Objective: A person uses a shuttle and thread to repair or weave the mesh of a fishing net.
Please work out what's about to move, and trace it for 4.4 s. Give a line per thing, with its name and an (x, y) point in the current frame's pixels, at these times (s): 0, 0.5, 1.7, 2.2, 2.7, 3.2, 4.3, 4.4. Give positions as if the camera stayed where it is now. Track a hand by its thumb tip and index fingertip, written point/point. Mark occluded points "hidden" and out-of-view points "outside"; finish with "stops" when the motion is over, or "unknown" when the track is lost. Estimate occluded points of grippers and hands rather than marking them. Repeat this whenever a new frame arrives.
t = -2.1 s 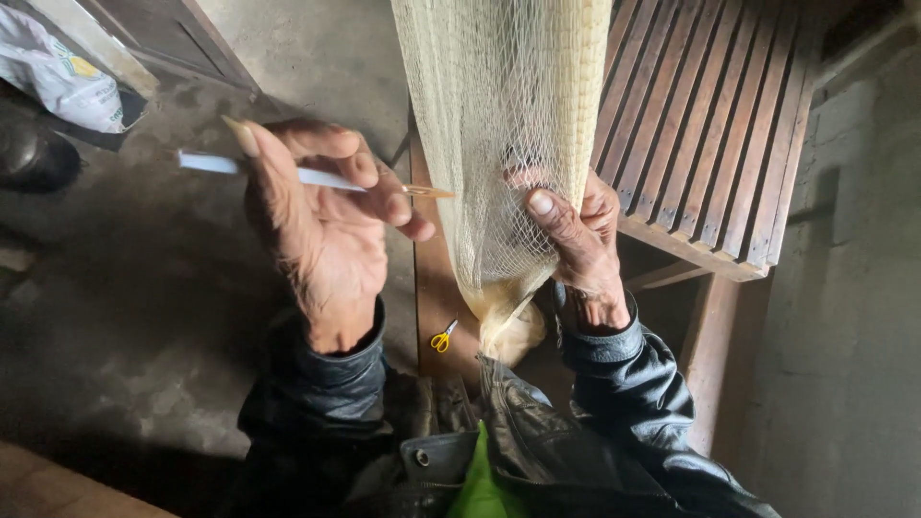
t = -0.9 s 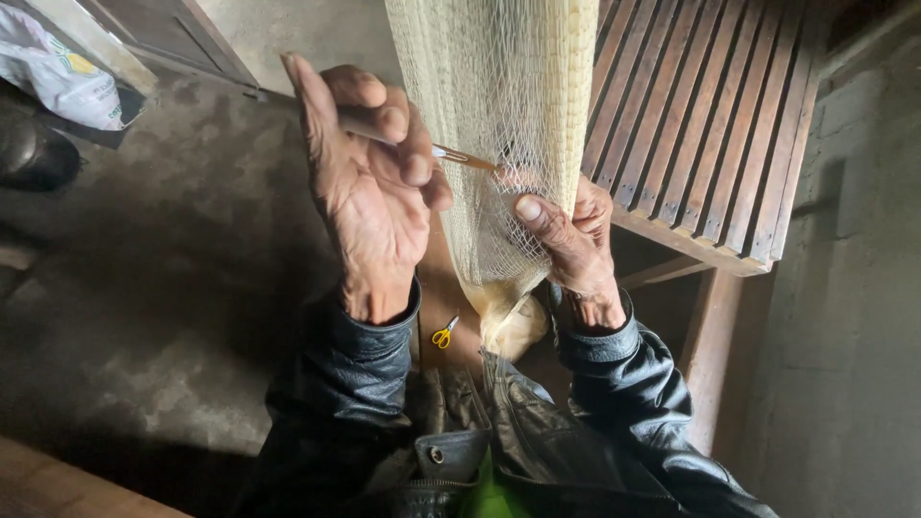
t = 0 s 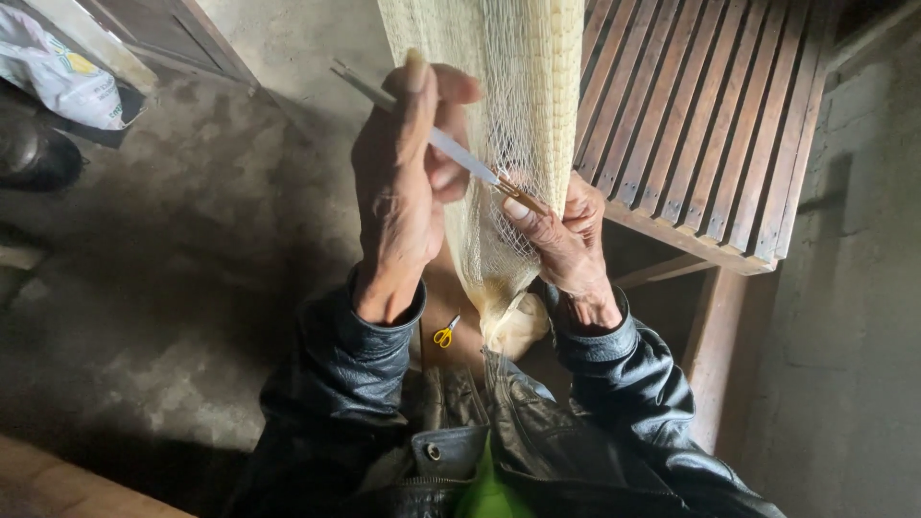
netting shuttle wound with white thread: (437, 138) (448, 149) (426, 147) (427, 150) (420, 146) (427, 145) (539, 290) (533, 288)
cream fishing net: (501, 151) (507, 127) (506, 147) (512, 149) (512, 151) (512, 153) (521, 137) (521, 134)
left hand: (414, 81)/(473, 100) (500, 165)/(471, 123) (458, 143)/(442, 129) (464, 141)/(448, 117) (462, 145)/(442, 127) (511, 212)/(457, 144) (534, 338)/(540, 319) (539, 333)/(544, 312)
right hand: (509, 203)/(509, 174) (524, 204)/(505, 183) (518, 195)/(525, 172) (528, 200)/(538, 205) (527, 208)/(539, 218) (531, 208)/(532, 208) (546, 188)/(560, 176) (539, 185)/(558, 166)

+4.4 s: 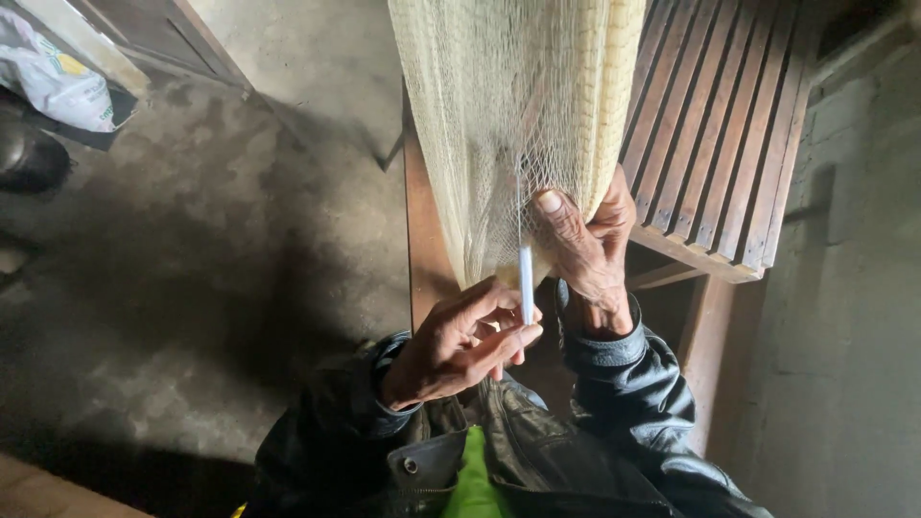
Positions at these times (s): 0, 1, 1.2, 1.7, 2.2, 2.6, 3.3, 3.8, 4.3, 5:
netting shuttle wound with white thread: (527, 295) (381, 295) (368, 283) (424, 165) (407, 175) (438, 177) (425, 168) (434, 163) (385, 180) (401, 177)
cream fishing net: (515, 144) (496, 148) (495, 149) (506, 160) (496, 158) (502, 162) (502, 164) (502, 166) (491, 162) (501, 165)
left hand: (532, 340)/(537, 319) (423, 342)/(427, 305) (420, 330)/(418, 289) (461, 224)/(470, 172) (442, 204)/(442, 210) (468, 199)/(461, 216) (455, 191)/(452, 200) (459, 185)/(456, 191) (412, 212)/(407, 222) (429, 209)/(425, 211)
right hand: (533, 194)/(551, 176) (531, 201)/(528, 155) (506, 228)/(519, 167) (514, 227)/(515, 150) (483, 226)/(512, 147) (489, 224)/(513, 154) (496, 226)/(518, 157) (502, 229)/(520, 163) (495, 235)/(519, 157) (501, 228)/(528, 162)

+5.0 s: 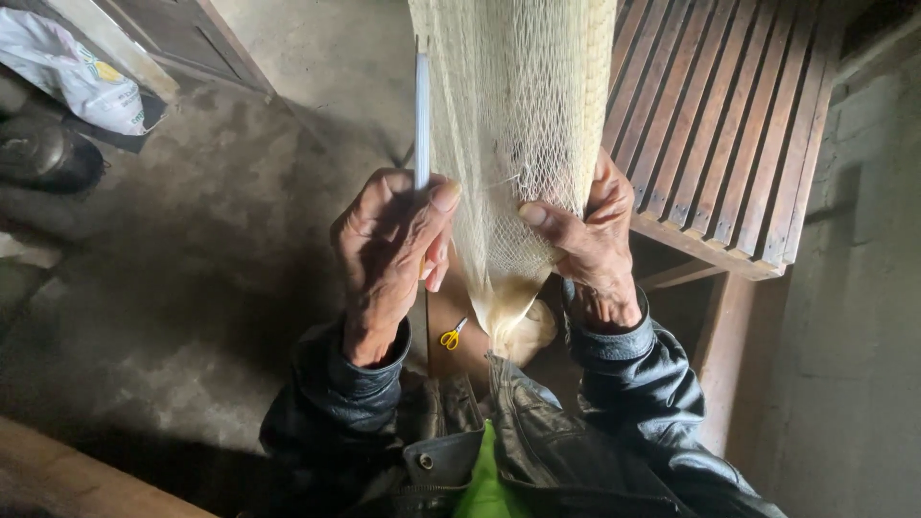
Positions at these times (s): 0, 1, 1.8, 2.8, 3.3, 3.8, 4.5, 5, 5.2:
netting shuttle wound with white thread: (422, 161) (430, 187) (378, 161) (462, 245) (371, 180) (390, 172) (405, 175) (378, 155) (339, 149)
cream fishing net: (518, 151) (513, 155) (500, 155) (509, 165) (505, 165) (506, 159) stops
left hand: (448, 192)/(444, 195) (441, 210)/(464, 201) (411, 211)/(412, 199) (435, 263)/(471, 235) (381, 193)/(382, 149) (394, 188)/(396, 147) (395, 197)/(403, 179) (381, 174)/(402, 144) (355, 166)/(360, 146)
right hand: (517, 213)/(544, 148) (521, 207)/(532, 154) (513, 215)/(516, 170) (522, 203)/(528, 173) (520, 204)/(520, 163) (521, 205)/(520, 166) (519, 201)/(526, 150) stops

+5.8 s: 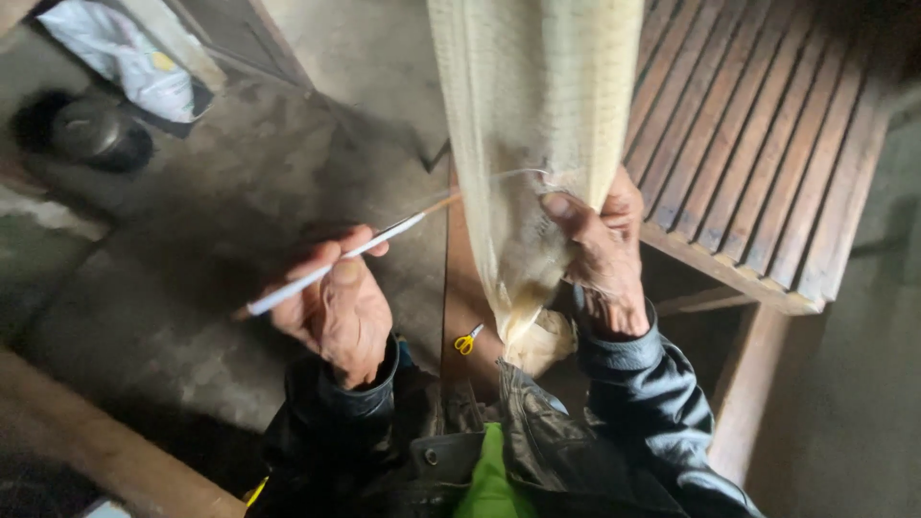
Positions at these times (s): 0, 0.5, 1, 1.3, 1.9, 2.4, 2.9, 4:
netting shuttle wound with white thread: (354, 252) (338, 219) (328, 235) (330, 220) (328, 236) (482, 287) (477, 219) (474, 202)
cream fishing net: (535, 151) (537, 148) (549, 158) (552, 149) (557, 150) (534, 141) stops
left hand: (343, 272)/(329, 252) (329, 232)/(316, 212) (312, 234)/(309, 211) (300, 227)/(301, 203) (309, 232)/(311, 214) (458, 290)/(467, 275) (446, 228)/(448, 216) (440, 217)/(442, 204)
right hand: (544, 197)/(557, 162) (554, 197)/(577, 149) (566, 191)/(591, 137) (570, 192)/(594, 136) (582, 190)/(606, 133) (537, 200)/(563, 163) (532, 217)/(555, 169) (540, 211)/(559, 172)

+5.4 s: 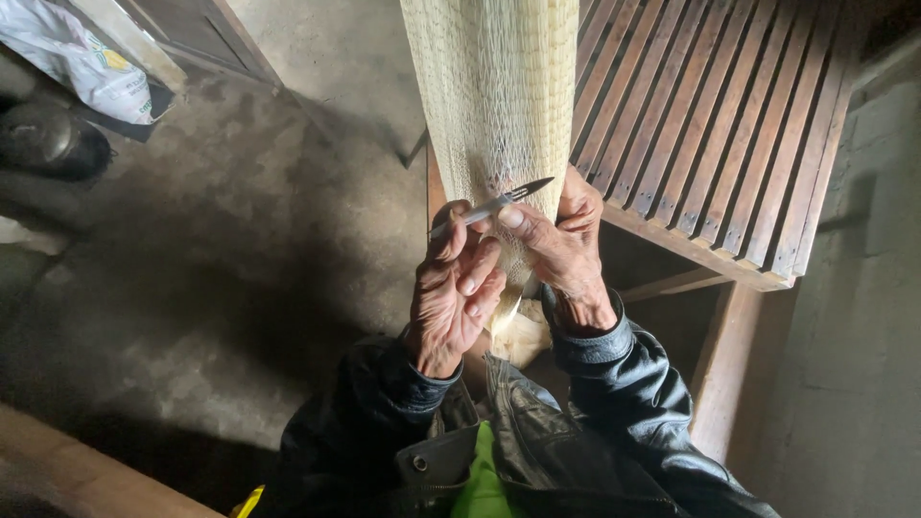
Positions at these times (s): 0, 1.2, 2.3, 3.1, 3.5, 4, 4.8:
netting shuttle wound with white thread: (489, 209) (486, 233) (483, 236) (494, 212) (478, 207) (455, 161) (385, 174)
left hand: (455, 221)/(466, 213) (478, 279)/(480, 242) (483, 272)/(486, 244) (486, 271)/(478, 208) (471, 248)/(473, 211) (467, 229)/(435, 152) (403, 188)/(385, 172)
right hand: (478, 213)/(496, 169) (512, 204)/(503, 176) (497, 199)/(499, 165) (501, 198)/(508, 165) (497, 201)/(504, 170) (495, 215)/(500, 219) (500, 207)/(507, 210)

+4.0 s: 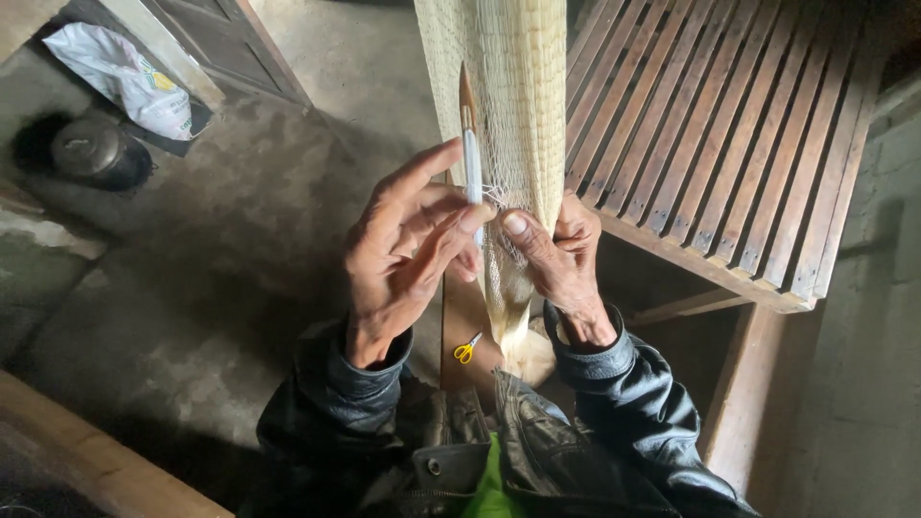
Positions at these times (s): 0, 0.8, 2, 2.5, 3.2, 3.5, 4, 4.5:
netting shuttle wound with white thread: (472, 165) (409, 174) (380, 240) (386, 258) (399, 221) (414, 244) (401, 243) (447, 263)
cream fishing net: (507, 151) (509, 160) (517, 167) (514, 172) (517, 175) stops
left hand: (482, 229)/(454, 157) (425, 188)/(409, 172) (403, 273)/(385, 219) (444, 249)/(400, 230) (365, 306)/(388, 196) (423, 281)/(406, 225) (340, 254)/(404, 229) (472, 277)/(440, 262)
right hand: (509, 220)/(513, 224) (514, 213)/(521, 217) (514, 222)/(525, 209) (509, 220)/(523, 220) (507, 197)/(516, 210) (515, 188)/(531, 204) (505, 196)/(527, 198) (510, 187)/(524, 198)

